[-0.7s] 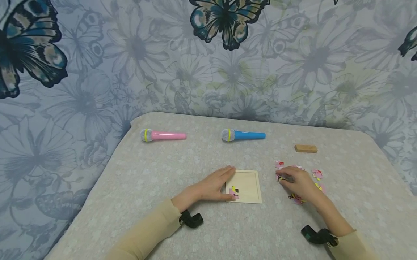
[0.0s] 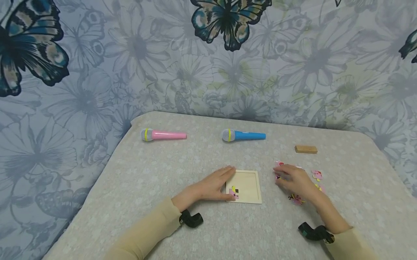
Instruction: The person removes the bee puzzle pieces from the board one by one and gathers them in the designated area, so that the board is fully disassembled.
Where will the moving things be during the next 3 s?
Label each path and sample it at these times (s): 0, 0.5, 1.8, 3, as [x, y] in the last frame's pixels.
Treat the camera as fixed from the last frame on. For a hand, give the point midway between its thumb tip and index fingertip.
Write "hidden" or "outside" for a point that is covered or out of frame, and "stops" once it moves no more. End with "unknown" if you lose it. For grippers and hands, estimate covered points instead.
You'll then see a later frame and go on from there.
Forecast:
pink and yellow bee puzzle corner piece: [233, 193] [234, 193] [234, 193] [250, 187]
right hand: [268, 176] [231, 187] [228, 188] [242, 185]

